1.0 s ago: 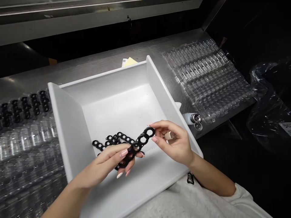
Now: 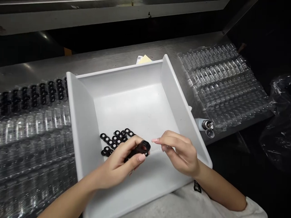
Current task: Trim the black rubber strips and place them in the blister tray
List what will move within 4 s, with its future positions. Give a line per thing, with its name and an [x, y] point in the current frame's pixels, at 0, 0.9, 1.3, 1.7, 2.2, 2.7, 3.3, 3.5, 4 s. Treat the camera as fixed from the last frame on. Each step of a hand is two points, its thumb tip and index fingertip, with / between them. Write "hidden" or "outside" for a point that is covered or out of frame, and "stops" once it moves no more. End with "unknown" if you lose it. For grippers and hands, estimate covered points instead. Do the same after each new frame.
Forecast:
small trimming knife: [167, 147] [164, 145] [163, 144] [160, 138] [160, 135] [157, 137] [160, 148] [160, 148] [165, 166]
black rubber strip with holes: [138, 151] outside [31, 116] outside outside outside outside stops
black rubber strip with holes: hidden hidden hidden hidden hidden hidden hidden [117, 143] [142, 155]
left hand: [141, 154]/[145, 154] [18, 116]/[10, 108] [32, 125]/[39, 118] unknown
right hand: [164, 146]/[152, 142] [161, 145]/[151, 140] [159, 143]/[148, 143] [154, 141]/[147, 138] [154, 136]/[148, 135] [155, 137]/[148, 137] [154, 147]/[146, 146] [154, 148]/[147, 147] [145, 172]/[147, 172]

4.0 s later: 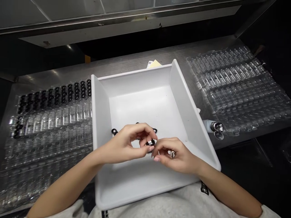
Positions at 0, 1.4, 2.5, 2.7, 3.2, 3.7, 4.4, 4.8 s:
small trimming knife: [171, 154] [165, 140] [164, 140] [176, 133] [167, 138] [166, 139] [174, 138] [168, 149]
black rubber strip with holes: [151, 143] [148, 145] [149, 147] [149, 148] [151, 147] [151, 147] [151, 148] [150, 127]
left hand: [151, 147]/[155, 142] [151, 142]/[154, 145] [151, 144]/[156, 147] [151, 144]/[155, 148] [152, 145]/[157, 148] [153, 146]/[158, 148] [153, 146]/[157, 149] [155, 141]/[156, 135]
right hand: [153, 158]/[155, 159] [167, 147]/[151, 133] [167, 142]/[155, 131] [174, 135]/[169, 129] [163, 150]/[159, 142] [162, 150]/[159, 143] [165, 144]/[166, 146] [157, 147]/[153, 150]

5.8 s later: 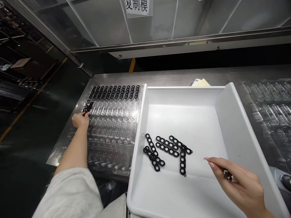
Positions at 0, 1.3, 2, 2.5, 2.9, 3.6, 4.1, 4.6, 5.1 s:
small trimming knife: [228, 176] [237, 189] [253, 209] [243, 196] [240, 186] [238, 184] [234, 183] [242, 190] [255, 195]
black rubber strip with holes: hidden [180, 162] [215, 181] [217, 181] [156, 130] hidden hidden [110, 112] [110, 112]
black rubber strip with holes: hidden hidden hidden hidden [155, 158] [155, 158] [155, 158] [159, 163] [224, 177]
left hand: [95, 113]/[91, 118] [174, 164]/[171, 161] [221, 185]/[214, 182] [207, 171]/[213, 160] [139, 139]/[143, 133] unknown
right hand: [212, 163]/[209, 164] [218, 180]/[214, 168] [218, 195]/[225, 192] [220, 190]/[225, 190] [212, 176]/[207, 165] [210, 173]/[204, 168] [210, 174]/[206, 170] [216, 178]/[212, 176] [222, 182]/[221, 167]

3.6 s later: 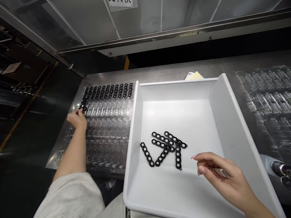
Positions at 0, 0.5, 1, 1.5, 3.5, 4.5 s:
small trimming knife: [224, 173] [221, 172] [228, 178] [239, 183] [224, 171] [231, 178]
black rubber strip with holes: [147, 154] [147, 154] [153, 158] [201, 167] hidden [105, 112]
black rubber strip with holes: [163, 145] [163, 145] [163, 145] [163, 145] [163, 145] [186, 167]
right hand: [199, 164]/[193, 161] [199, 166]/[194, 163] [204, 169]/[200, 168] [209, 172]/[207, 158] [202, 162]/[199, 161] [209, 173]/[205, 155]

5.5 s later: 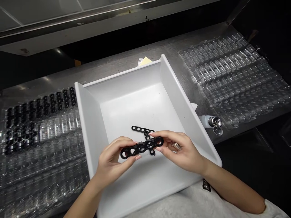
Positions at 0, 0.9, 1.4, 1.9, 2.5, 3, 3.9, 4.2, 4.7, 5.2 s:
small trimming knife: [176, 146] [169, 144] [168, 143] [169, 142] [173, 141] [166, 145] [167, 161] [176, 139] [173, 139] [171, 139]
black rubber strip with holes: [142, 147] [14, 142] outside [12, 135] [34, 133] stops
black rubber strip with holes: [143, 130] [143, 130] [143, 130] [143, 130] [143, 131] [140, 143] [146, 152] [152, 151] [31, 129] [39, 130]
left hand: [136, 155]/[137, 144] [16, 147]/[9, 147] outside unknown
right hand: [157, 147]/[150, 136] [152, 145]/[149, 143] [151, 144]/[148, 142] [151, 143]/[149, 141] [156, 138]/[152, 138] [156, 145]/[149, 139] [152, 183]/[149, 172] [164, 139]/[158, 155] [157, 138]/[154, 146] [152, 139]/[151, 145]

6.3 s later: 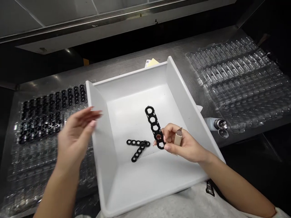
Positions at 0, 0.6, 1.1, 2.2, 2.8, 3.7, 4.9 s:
small trimming knife: [178, 137] [176, 132] [169, 139] [175, 133] [174, 137] [179, 138] [167, 153]
black rubber strip with holes: [155, 127] [147, 135] [152, 146] [153, 149] [154, 148] [155, 149] [58, 121]
left hand: [94, 122]/[90, 107] [151, 132]/[154, 129] [153, 147]/[161, 140] [154, 150]/[164, 143] [155, 150]/[164, 144] [157, 150]/[163, 144] [71, 120]/[71, 123]
right hand: [163, 146]/[166, 140] [172, 135]/[164, 133] [173, 145]/[156, 128] [175, 138]/[165, 123] [172, 149]/[166, 143] [172, 144]/[173, 147] [159, 147]/[156, 151]

